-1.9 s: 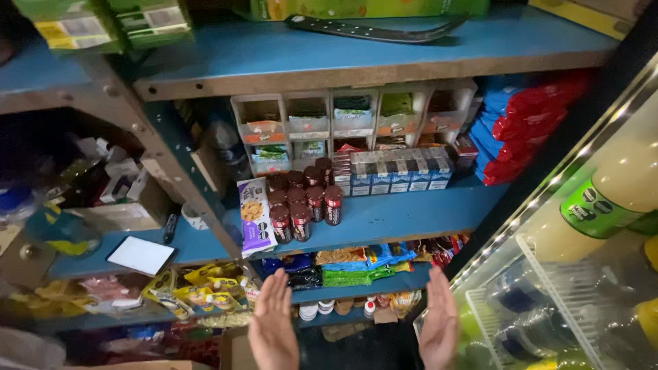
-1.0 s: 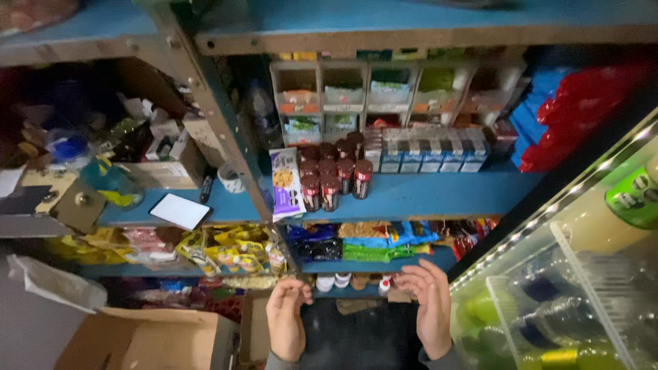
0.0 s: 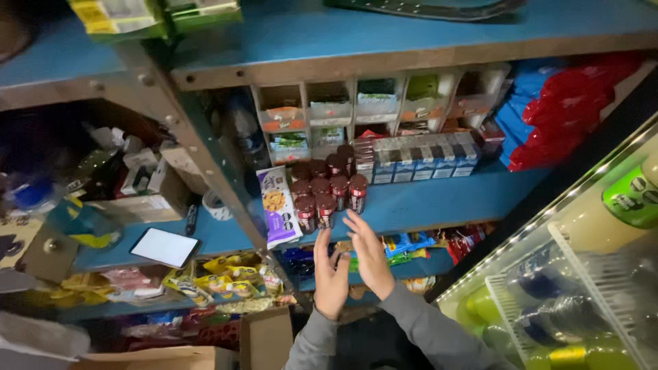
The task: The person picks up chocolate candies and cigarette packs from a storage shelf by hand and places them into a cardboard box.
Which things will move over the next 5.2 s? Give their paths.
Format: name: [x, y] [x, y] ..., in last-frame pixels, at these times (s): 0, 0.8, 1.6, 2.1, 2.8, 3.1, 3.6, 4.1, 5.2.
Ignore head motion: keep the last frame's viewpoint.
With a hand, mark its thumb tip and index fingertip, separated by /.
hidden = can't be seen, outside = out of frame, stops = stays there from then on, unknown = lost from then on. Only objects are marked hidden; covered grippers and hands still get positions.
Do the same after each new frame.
small brown chocolate candy jar: [325, 210] [325, 210] [324, 257] [254, 334] outside outside outside outside outside
left hand: [346, 250]/[329, 227] [350, 241]/[321, 219] [352, 287]/[310, 264] [284, 341]/[238, 339] outside outside outside outside outside
right hand: [350, 236]/[348, 211] [351, 217]/[340, 202] [348, 270]/[336, 247] [283, 326]/[265, 316] outside outside outside outside outside

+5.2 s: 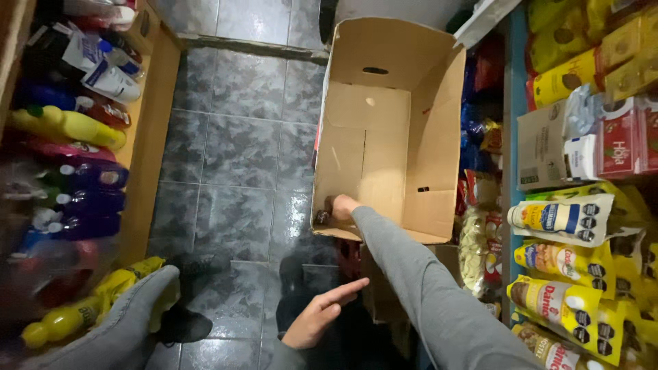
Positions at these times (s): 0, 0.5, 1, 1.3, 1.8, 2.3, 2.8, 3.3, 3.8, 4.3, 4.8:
small brown chocolate candy jar: outside outside outside outside outside outside hidden outside [397, 230] [347, 206] [339, 210]
left hand: [338, 305]/[364, 282] [379, 242]/[391, 231] outside outside unknown
right hand: [335, 212]/[332, 207] [405, 171]/[400, 160] outside unknown

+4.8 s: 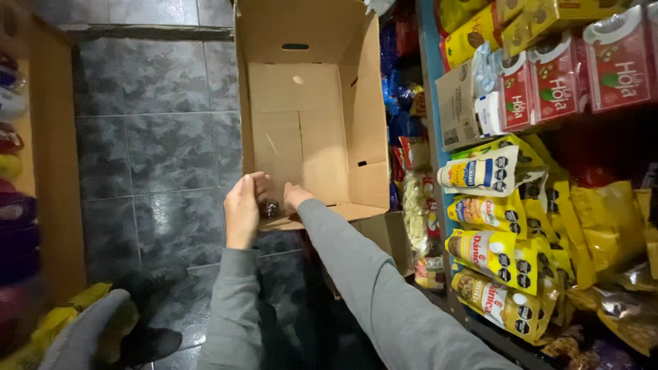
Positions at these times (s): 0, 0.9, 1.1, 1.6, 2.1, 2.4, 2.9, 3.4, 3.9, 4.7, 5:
left hand: [247, 176]/[266, 174] [226, 201]/[246, 199] [239, 207]/[253, 198] [293, 220]/[307, 205] [531, 368]/[555, 354] outside unknown
right hand: [288, 216]/[290, 194] [284, 210]/[286, 208] [282, 203]/[283, 204] [337, 248]/[324, 234] outside unknown

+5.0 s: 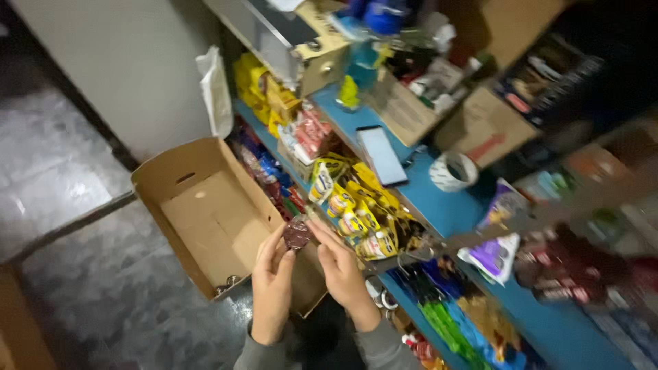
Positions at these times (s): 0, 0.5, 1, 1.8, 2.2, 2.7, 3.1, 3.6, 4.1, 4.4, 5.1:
small brown chocolate candy jar: [297, 233] [249, 243] [239, 253] [239, 266] [241, 267] [239, 268] [242, 271] [246, 275] [246, 275] hidden hidden
left hand: [290, 249]/[286, 224] [246, 258]/[238, 245] [229, 243]/[232, 248] [219, 241]/[219, 253] [228, 248]/[226, 261] [227, 244]/[229, 262] [230, 231]/[238, 239] [289, 219]/[302, 212] [396, 247]/[410, 241] [455, 269]/[468, 263] [580, 329]/[582, 302]
right hand: [318, 246]/[306, 223] [245, 249]/[243, 236] [240, 254]/[238, 252] [243, 266]/[243, 260] [247, 261]/[252, 260] [249, 265]/[252, 263] [241, 242]/[244, 242] [307, 223]/[301, 210] [411, 253]/[407, 236] [461, 281]/[465, 262] [567, 336]/[600, 329]

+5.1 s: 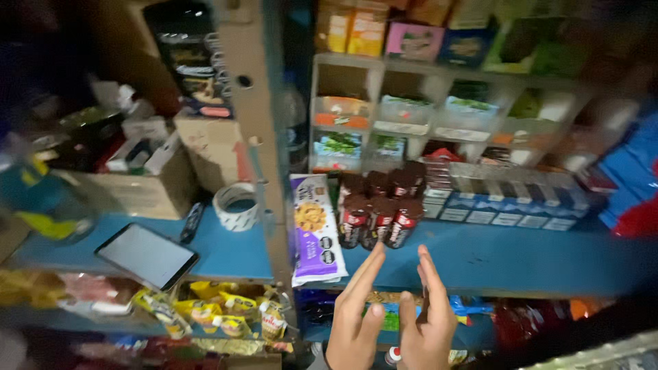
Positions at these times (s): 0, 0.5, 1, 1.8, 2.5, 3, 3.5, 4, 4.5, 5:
small brown chocolate candy jar: [403, 222] [403, 222] [403, 222] [403, 222] [403, 222] [403, 222] [409, 226] [425, 256] [317, 344] outside
left hand: [385, 292]/[387, 247] [394, 268]/[401, 240] [400, 270]/[409, 241] [392, 269]/[406, 246] [399, 282]/[408, 249] [402, 276]/[410, 245] [401, 275]/[413, 249] [407, 313]/[414, 263] outside/[286, 351] outside
right hand: [405, 290]/[424, 253] [412, 270]/[433, 237] [419, 269]/[437, 236] [415, 270]/[423, 241] [418, 269]/[431, 237] [410, 262]/[425, 227] [413, 255]/[429, 224] [424, 281]/[431, 254] [349, 356]/[349, 323] outside

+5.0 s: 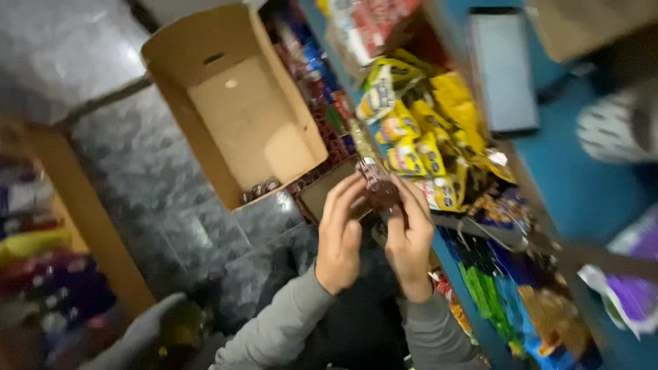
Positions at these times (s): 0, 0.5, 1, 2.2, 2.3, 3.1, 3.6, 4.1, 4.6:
small brown chocolate candy jar: [377, 185] [270, 153] [274, 168] hidden hidden [311, 210] hidden hidden hidden
purple and white cookie packet: [627, 272] [627, 272] [627, 272] [627, 272] [627, 272] [627, 272] outside outside outside
left hand: [352, 224]/[365, 181] [251, 139]/[268, 148] [258, 141]/[267, 161] [260, 124]/[269, 136] [261, 128]/[272, 134] [415, 212]/[439, 201] outside outside outside
right hand: [396, 205]/[392, 175] [278, 148]/[275, 145] [282, 168]/[279, 170] [272, 144]/[269, 147] [281, 136]/[276, 139] [446, 245]/[447, 224] outside outside outside

